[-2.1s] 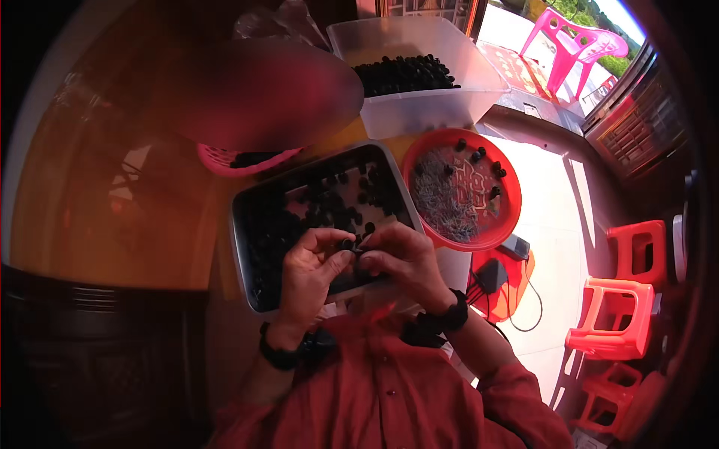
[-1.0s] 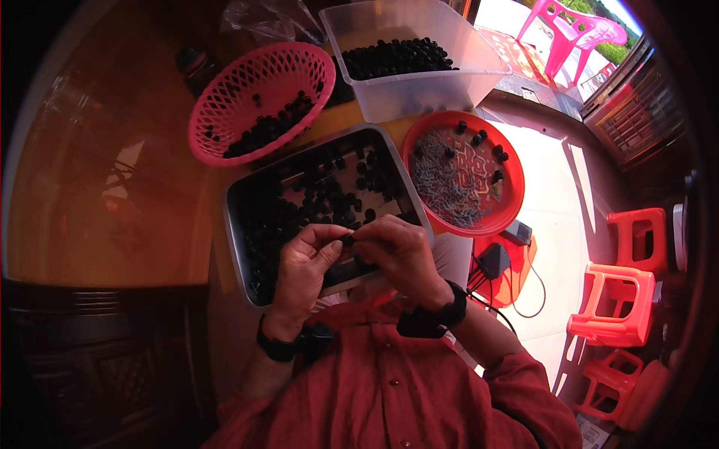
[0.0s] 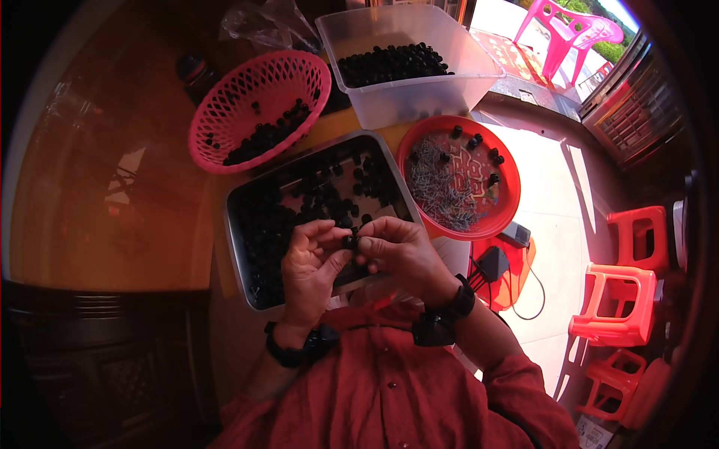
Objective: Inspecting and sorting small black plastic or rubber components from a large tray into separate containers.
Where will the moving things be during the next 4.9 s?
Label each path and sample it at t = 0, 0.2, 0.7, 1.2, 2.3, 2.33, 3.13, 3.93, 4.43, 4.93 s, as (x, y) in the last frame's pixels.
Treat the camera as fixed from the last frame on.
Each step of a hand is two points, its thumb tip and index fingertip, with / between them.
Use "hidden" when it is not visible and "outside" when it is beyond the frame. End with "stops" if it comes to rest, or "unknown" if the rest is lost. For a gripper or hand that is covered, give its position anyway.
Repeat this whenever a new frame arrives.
left hand: (348, 252)/(333, 224) (349, 250)/(330, 220) (352, 249)/(338, 223) (360, 257)/(345, 233) (313, 241)/(312, 242) (312, 242)/(312, 243) (348, 260)/(345, 241) (329, 252)/(328, 239) stops
right hand: (363, 242)/(358, 240) (365, 236)/(362, 237) (372, 238)/(371, 240) (369, 246)/(372, 240) (383, 242)/(382, 237) (382, 243)/(381, 239) (365, 240)/(362, 234) (377, 234)/(371, 227) (377, 235)/(368, 226) (362, 243)/(358, 238)

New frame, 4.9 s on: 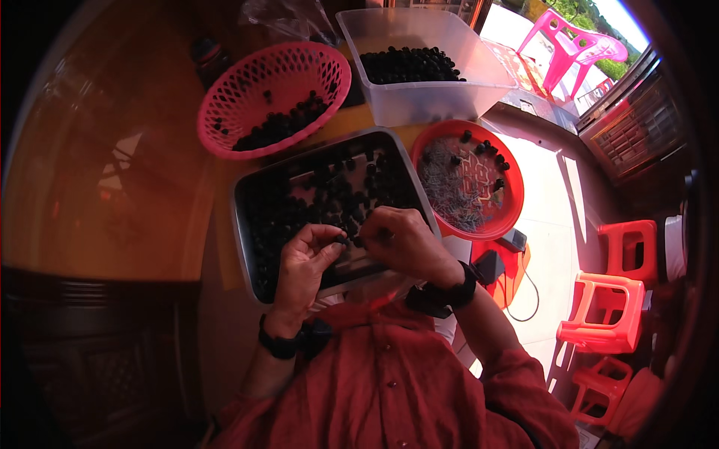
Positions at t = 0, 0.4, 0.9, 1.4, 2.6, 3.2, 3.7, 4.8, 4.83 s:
small black cylindrical component: (340, 240) (351, 241) (360, 250) (384, 240) (355, 240) (356, 247) (360, 249) stops
left hand: (340, 245)/(339, 232) (349, 246)/(349, 235) (354, 256)/(359, 246) (380, 248)/(375, 228) (358, 252)/(352, 231) (352, 255)/(352, 240) (356, 258)/(354, 243) (364, 254)/(357, 236) (364, 255)/(358, 237)
right hand: (373, 239)/(370, 234) (370, 245)/(360, 237) (375, 252)/(371, 244) (396, 234)/(386, 232) (376, 248)/(374, 236) (370, 256)/(370, 244) (371, 255)/(368, 245) (379, 251)/(379, 244) (378, 251)/(379, 245)

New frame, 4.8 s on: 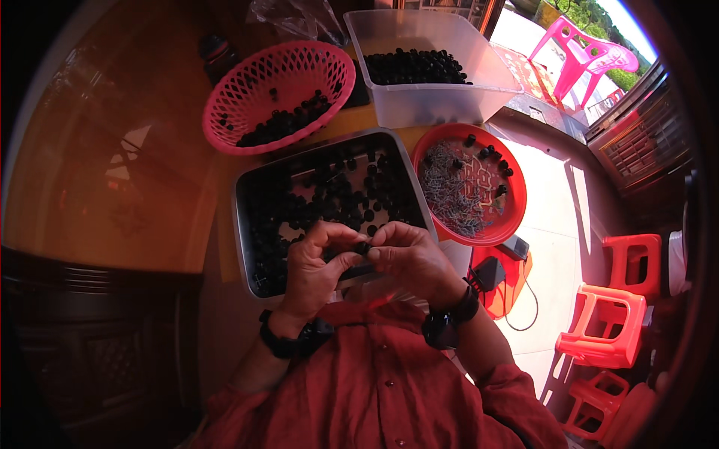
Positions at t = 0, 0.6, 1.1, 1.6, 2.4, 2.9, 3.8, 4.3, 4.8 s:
small black cylindrical component: (362, 247) (366, 253) (367, 255) (418, 212) (512, 191) stops
left hand: (360, 253)/(354, 236) (362, 259)/(355, 243) (362, 261)/(356, 244) (352, 259)/(355, 237) (354, 242)/(349, 231) (336, 235)/(339, 230) (339, 245)/(345, 229) (346, 241)/(345, 232) (349, 248)/(347, 239)
right hand: (373, 251)/(375, 245) (372, 253)/(377, 252) (370, 257)/(377, 251) (432, 216)/(426, 213) (369, 238)/(370, 231) (394, 231)/(387, 220) (380, 237)/(379, 231) (366, 242)/(361, 233) (364, 249)/(361, 240)

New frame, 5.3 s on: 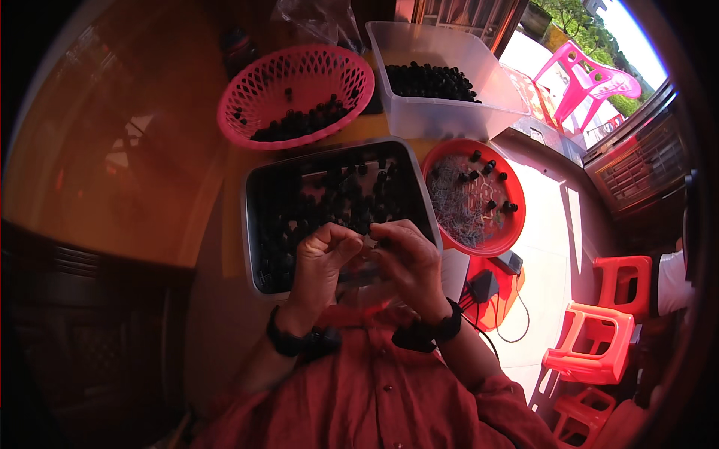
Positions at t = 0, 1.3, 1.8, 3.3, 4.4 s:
small black cylindrical component: (367, 241) (352, 242) (351, 241) (362, 243) (367, 243)

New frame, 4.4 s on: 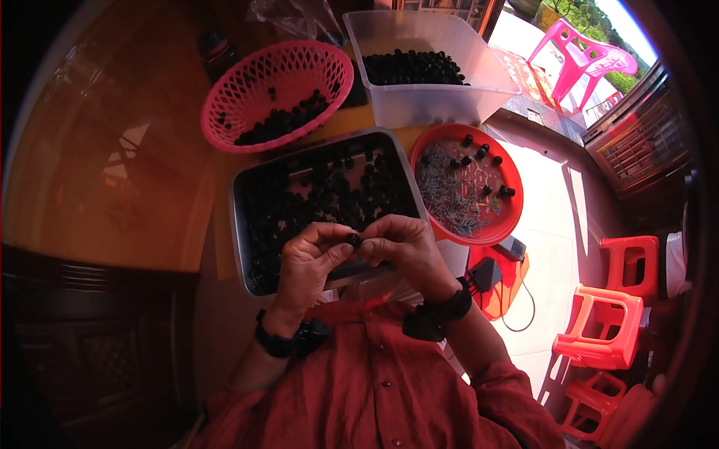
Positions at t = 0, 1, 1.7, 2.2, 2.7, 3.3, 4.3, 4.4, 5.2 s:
small black cylindrical component: (353, 240) (358, 236) (359, 237) (361, 239) (363, 244) (369, 244) hidden hidden hidden
left hand: (349, 249)/(349, 230) (355, 243)/(342, 216) (355, 243)/(356, 229) (359, 248)/(359, 229) (358, 250)/(365, 235) (371, 254)/(370, 230) (305, 261)/(302, 236) (309, 262)/(306, 238) (322, 254)/(321, 242)
right hand: (365, 246)/(363, 241) (375, 236)/(371, 230) (376, 235)/(375, 232) (375, 236)/(373, 234) (374, 245)/(373, 241) (384, 241)/(383, 236) (342, 238)/(333, 228) (345, 240)/(336, 230) (363, 236)/(358, 225)

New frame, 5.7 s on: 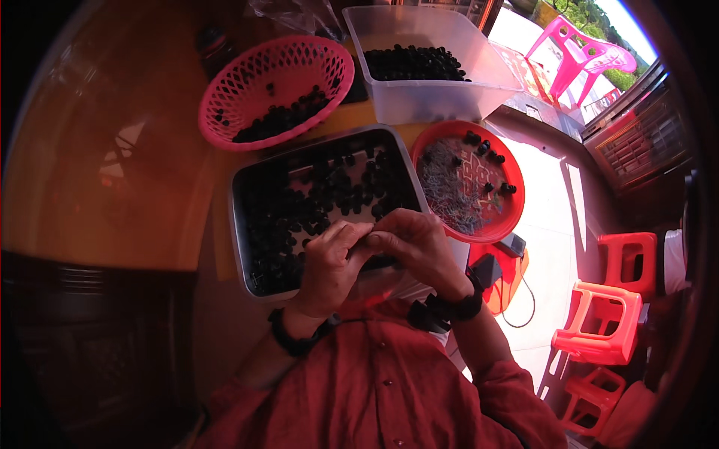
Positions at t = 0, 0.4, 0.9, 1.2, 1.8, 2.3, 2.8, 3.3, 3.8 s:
small black cylindrical component: hidden (349, 237) (344, 238) (343, 236) (359, 241) (364, 245) (366, 248) (377, 236) (395, 228)
left hand: (374, 247)/(374, 224) (354, 245)/(353, 229) (349, 245)/(352, 229) (350, 244)/(353, 227) (362, 251)/(362, 231) (368, 253)/(367, 235) (370, 255)/(370, 239) (380, 247)/(379, 223) (386, 250)/(387, 225)
right hand: (373, 239)/(377, 236) (394, 235)/(388, 230) (388, 239)/(384, 234) (377, 234)/(375, 226) (374, 237)/(371, 229) (374, 240)/(375, 233) (373, 246)/(372, 240) (395, 227)/(386, 223) (412, 222)/(409, 220)

